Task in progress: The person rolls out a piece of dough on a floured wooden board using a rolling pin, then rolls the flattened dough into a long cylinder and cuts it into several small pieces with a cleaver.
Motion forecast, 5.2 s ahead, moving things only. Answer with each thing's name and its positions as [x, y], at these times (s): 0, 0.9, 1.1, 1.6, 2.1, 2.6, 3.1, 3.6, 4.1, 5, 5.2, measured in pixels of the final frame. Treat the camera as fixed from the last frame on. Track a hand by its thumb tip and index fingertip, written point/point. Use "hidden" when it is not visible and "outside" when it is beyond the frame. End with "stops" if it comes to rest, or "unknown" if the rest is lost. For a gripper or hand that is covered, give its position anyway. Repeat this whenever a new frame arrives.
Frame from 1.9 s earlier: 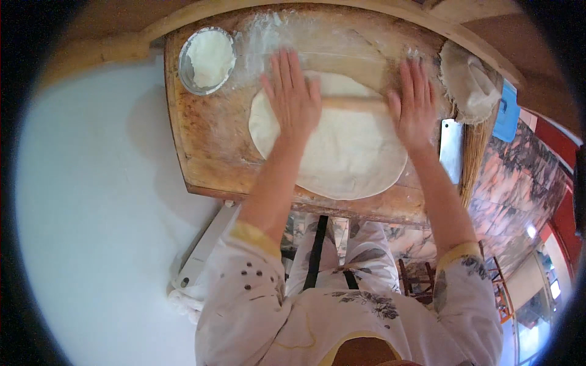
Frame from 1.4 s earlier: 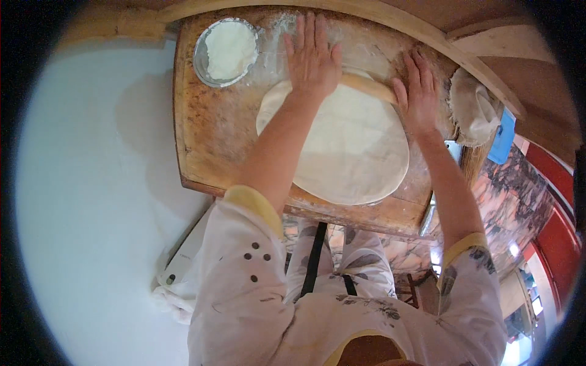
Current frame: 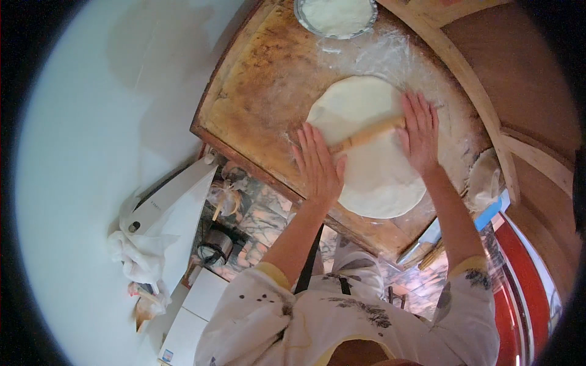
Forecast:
wooden rolling pin: [368, 134] [343, 120] [347, 158] [373, 209] [359, 256] [397, 244] [395, 228] [380, 228] [424, 202] [404, 195] [373, 175]
white dough: [368, 148] [361, 146] [366, 146] [365, 148] [360, 144] [368, 148] [372, 154] [370, 154] [376, 151] [379, 153] [381, 159]
left hand: [343, 154]/[313, 129] [313, 114]/[287, 87] [333, 127]/[314, 90] [336, 157]/[326, 122] [360, 218]/[383, 194] [381, 227]/[407, 210] [397, 202]/[419, 183] [339, 106]/[330, 96] [331, 131]/[325, 129] [356, 125]/[377, 95] [360, 133]/[382, 100]
right hand: [397, 124]/[404, 96] [375, 113]/[387, 84] [378, 130]/[393, 101] [375, 220]/[372, 200] [367, 260]/[378, 250] [388, 251]/[396, 247] [381, 235]/[393, 235] [367, 228]/[373, 229] [408, 206]/[416, 206] [378, 209]/[397, 209] [350, 196]/[369, 190]

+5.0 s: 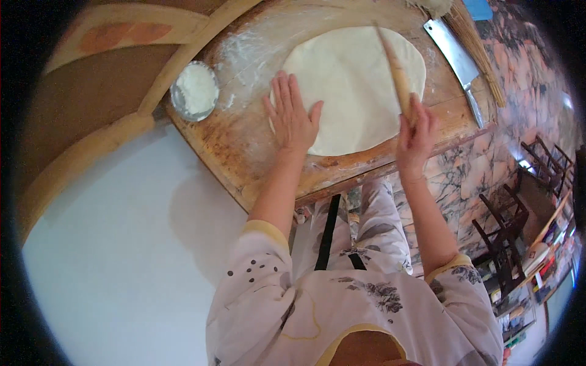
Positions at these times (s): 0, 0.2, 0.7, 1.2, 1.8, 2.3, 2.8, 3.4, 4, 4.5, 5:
wooden rolling pin: [401, 84] [370, 104] [416, 75] [424, 58] [382, 77] [390, 47] [455, 91] [455, 115] [457, 120] [448, 131] [395, 98]
white dough: [349, 90] [357, 89] [361, 87] [370, 82] [365, 81] [362, 76] [360, 80] [375, 110] [362, 97] [362, 75] [373, 76]
left hand: [314, 100]/[288, 74] [323, 98]/[294, 70] [421, 37]/[416, 5] [430, 27]/outside [351, 69]/[340, 32] [373, 23]/outside [320, 60]/[305, 47] [376, 153]/[384, 142] [324, 63]/[318, 58] [396, 83]/[398, 47] [375, 95]/[364, 56]
right hand: [403, 118]/[411, 100] [381, 136]/[382, 116] [454, 86]/[470, 75] [456, 78]/[474, 66] [414, 94]/[429, 67] [413, 69]/[421, 46] [453, 122]/[463, 113] [448, 144]/[457, 141] [448, 149]/[456, 145] [441, 158]/[450, 154] [404, 130]/[416, 110]

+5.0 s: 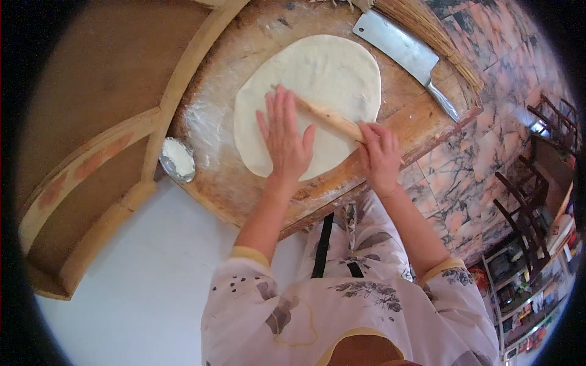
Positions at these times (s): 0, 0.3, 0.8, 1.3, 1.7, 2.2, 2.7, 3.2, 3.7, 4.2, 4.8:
wooden rolling pin: [337, 121] [358, 78] [325, 131] [296, 188] [290, 193] [282, 200] [275, 187] [305, 68] [322, 41] [296, 72] [257, 152]
white dough: [308, 106] [304, 105] [304, 107] [300, 114] [300, 116] [302, 116] [298, 116] [295, 121] [305, 112] [292, 115] [293, 118]
left hand: [314, 126]/[286, 95] [376, 32]/outside [326, 89]/[303, 52] [298, 173]/[282, 143] [290, 166]/[270, 137] [283, 172]/[266, 145] [270, 178]/[246, 155] [284, 23]/[257, 1] [297, 31]/[277, 9] [258, 66]/[241, 45] [250, 119]/[229, 93]
right hand: [361, 146]/[366, 122] [389, 79]/[410, 53] [353, 135]/[361, 103] [328, 181]/[332, 152] [338, 191]/[328, 177] [330, 198]/[321, 186] [329, 187]/[320, 172] [330, 74]/[331, 43] [349, 45]/[353, 18] [350, 82]/[341, 65] [291, 150]/[276, 137]

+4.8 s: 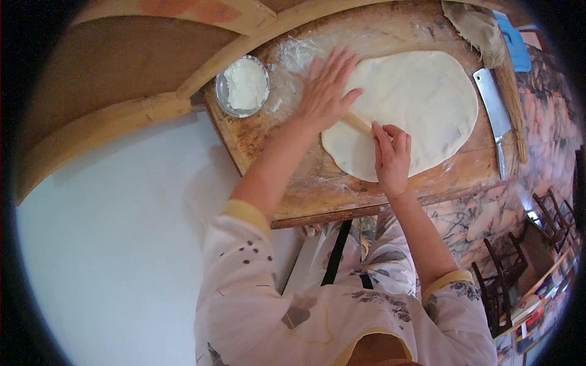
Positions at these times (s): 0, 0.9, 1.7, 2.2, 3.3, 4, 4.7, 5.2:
wooden rolling pin: [359, 124] [344, 158] [478, 58] stops
white dough: [401, 113] [400, 116] [394, 114] [389, 126] stops
left hand: [358, 91]/[354, 56] [323, 146]/[309, 115] [364, 167]/[359, 169] [352, 177]/[352, 175] [387, 191]/[393, 182] [397, 200]/[406, 179] [390, 186]/[399, 174] [382, 185]/[388, 176]
right hand: [377, 140]/[376, 121] [367, 182]/[367, 161] [469, 119]/[476, 119] [443, 156]/[439, 159] [417, 189]/[409, 179] [422, 194]/[418, 178] [425, 188]/[414, 174] [414, 188]/[405, 173]

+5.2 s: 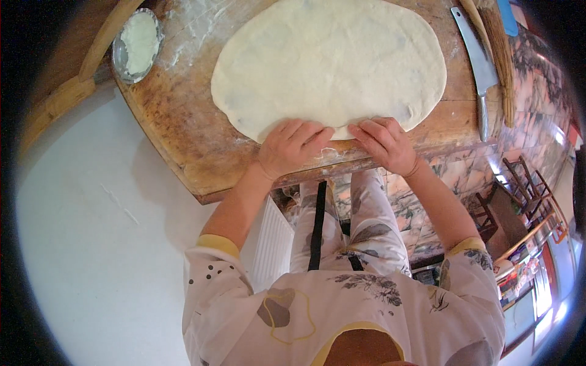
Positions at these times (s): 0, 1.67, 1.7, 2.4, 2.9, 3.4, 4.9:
white dough: [330, 70] [320, 56] [321, 57] [317, 34] [315, 8] outside [316, 17]
left hand: [325, 142]/[331, 130] [328, 111]/[315, 72] [331, 127]/[321, 89] [343, 77]/[330, 30] outside [290, 7]/outside [327, 11]/outside
right hand: [368, 145]/[355, 125] [353, 100]/[362, 58] [349, 120]/[356, 79] [345, 54]/[353, 12] outside outside [321, 12]/outside

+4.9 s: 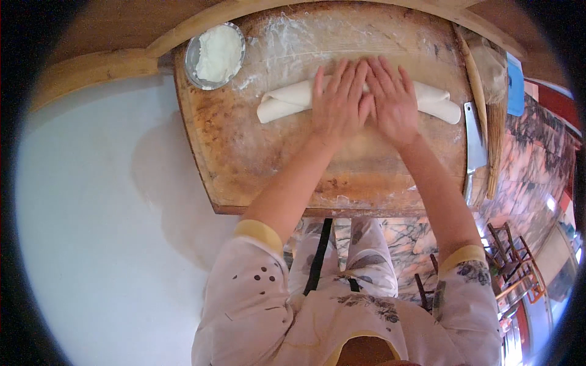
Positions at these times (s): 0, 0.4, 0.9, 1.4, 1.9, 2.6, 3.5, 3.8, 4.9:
white dough: [361, 92] [356, 72] [354, 146] [353, 122] [353, 113] [355, 113] [353, 115] [352, 130] [352, 102]
left hand: [371, 92]/[366, 66] [346, 87]/[342, 52] [323, 161]/[322, 126] [358, 122]/[354, 94] [349, 128]/[350, 97] [358, 129]/[358, 98] [320, 142]/[317, 110] [365, 138]/[359, 109] [359, 108]/[350, 74]
right hand: [365, 88]/[366, 64] [378, 86]/[378, 52] [387, 158]/[383, 125] [363, 125]/[363, 95] [374, 128]/[372, 92] [381, 130]/[373, 96] [402, 146]/[408, 114] [364, 136]/[366, 109] [360, 101]/[361, 74]

